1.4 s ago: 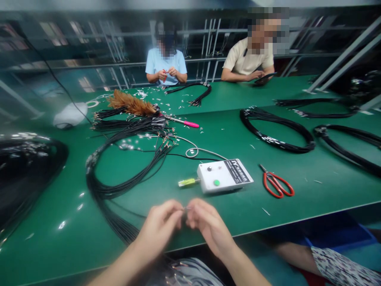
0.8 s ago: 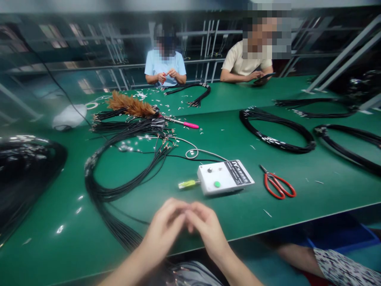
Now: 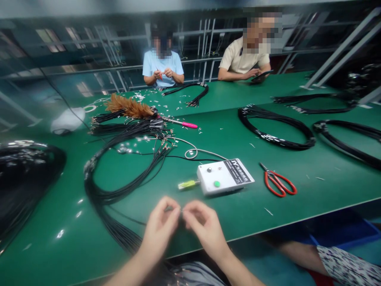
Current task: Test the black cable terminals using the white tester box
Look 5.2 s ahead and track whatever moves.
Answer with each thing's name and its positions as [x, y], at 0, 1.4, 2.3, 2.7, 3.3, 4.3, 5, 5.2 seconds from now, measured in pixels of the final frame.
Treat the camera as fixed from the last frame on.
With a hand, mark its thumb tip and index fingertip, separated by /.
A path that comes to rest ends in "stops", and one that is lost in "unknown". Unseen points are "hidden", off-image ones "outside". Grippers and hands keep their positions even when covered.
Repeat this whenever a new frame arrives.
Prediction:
black cable with metal terminal: [129, 218] [127, 221] [125, 214] [125, 214] [126, 227] hidden hidden hidden
left hand: [181, 208]/[180, 210] [175, 192]/[175, 198] [178, 184]/[177, 189] [177, 184]/[177, 188] [173, 185]/[173, 190] [158, 159]/[155, 158] unknown
right hand: [182, 211]/[184, 215] [192, 188]/[190, 186] [192, 180]/[193, 186] [197, 184]/[195, 178] [222, 195]/[218, 193] unknown

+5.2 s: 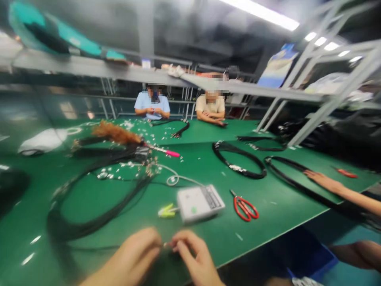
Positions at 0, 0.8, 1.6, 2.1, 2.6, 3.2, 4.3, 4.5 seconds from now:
left hand: [160, 251]/[163, 259] [162, 241]/[165, 252] [161, 237]/[162, 248] [161, 235]/[161, 249] [161, 235]/[162, 250] [161, 236]/[162, 248] [161, 239]/[163, 249] [160, 240]/[161, 250]
right hand: [177, 242]/[172, 245] [168, 234]/[169, 241] [165, 236]/[166, 241] [170, 228]/[167, 236] [166, 231]/[166, 232] [166, 233]/[168, 238] stops

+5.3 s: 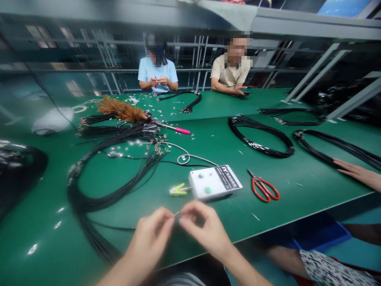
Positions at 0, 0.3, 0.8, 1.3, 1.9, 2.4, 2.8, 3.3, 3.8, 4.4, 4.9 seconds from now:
left hand: [174, 219]/[176, 226] [175, 222]/[177, 230] [166, 225]/[176, 224] [171, 222]/[174, 221] [177, 215]/[176, 215] [177, 212]/[179, 208] [176, 211]/[175, 215] [172, 208]/[172, 214] [166, 192]/[166, 197] [169, 189]/[168, 194] [168, 189]/[169, 194]
right hand: [180, 219]/[181, 215] [181, 220]/[180, 221] [181, 226]/[181, 227] [179, 223]/[176, 228] [172, 217]/[174, 224] [180, 217]/[179, 223] [182, 217]/[182, 223] [174, 213]/[178, 216] [180, 192]/[180, 187] [181, 188]/[183, 192] [207, 191]/[204, 187]

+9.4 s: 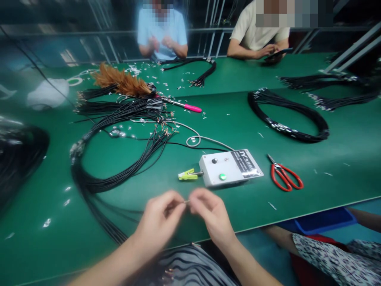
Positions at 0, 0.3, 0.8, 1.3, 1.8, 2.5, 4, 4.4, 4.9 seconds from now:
black cable with metal terminal: [122, 209] [124, 209] [130, 214] [119, 215] [119, 214] [117, 213] [112, 212] [118, 210] [121, 216]
left hand: [184, 204]/[186, 208] [186, 201]/[188, 208] [163, 265]/[162, 277] [180, 204]/[183, 210] [177, 205]/[180, 209] [177, 206]/[179, 212] [175, 197]/[171, 201] [189, 201]/[190, 200] [180, 198]/[184, 205]
right hand: [190, 198]/[191, 201] [190, 200]/[192, 206] [189, 201]/[191, 208] [197, 197]/[193, 205] [187, 203]/[187, 207] [184, 212]/[183, 214] [177, 200]/[177, 198] [182, 202]/[184, 206] [189, 199]/[187, 204]

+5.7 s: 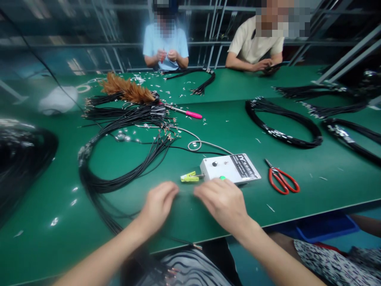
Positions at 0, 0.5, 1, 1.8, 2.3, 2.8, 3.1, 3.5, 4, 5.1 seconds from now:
black cable with metal terminal: [124, 216] [126, 209] [129, 207] [128, 211] [116, 208] hidden hidden hidden hidden hidden
black cable with metal terminal: [167, 238] [167, 238] [167, 238] [167, 238] [167, 238] [167, 238] [141, 222] [135, 227] [130, 225] [136, 220]
left hand: [177, 190]/[180, 196] [176, 178]/[178, 183] [178, 178]/[180, 183] [178, 178]/[179, 183] [163, 159]/[165, 163] [158, 139]/[158, 139] [194, 242]/[196, 249] [191, 216]/[195, 224] [188, 208]/[188, 215] [187, 216]/[193, 220]
right hand: [194, 190]/[194, 190] [189, 178]/[193, 178] [190, 176]/[194, 177] [226, 194]/[222, 194] [219, 206]/[213, 202] [215, 208]/[208, 204] [213, 209]/[209, 206] [202, 210]/[198, 215] [202, 202]/[197, 206] [199, 219]/[197, 224]

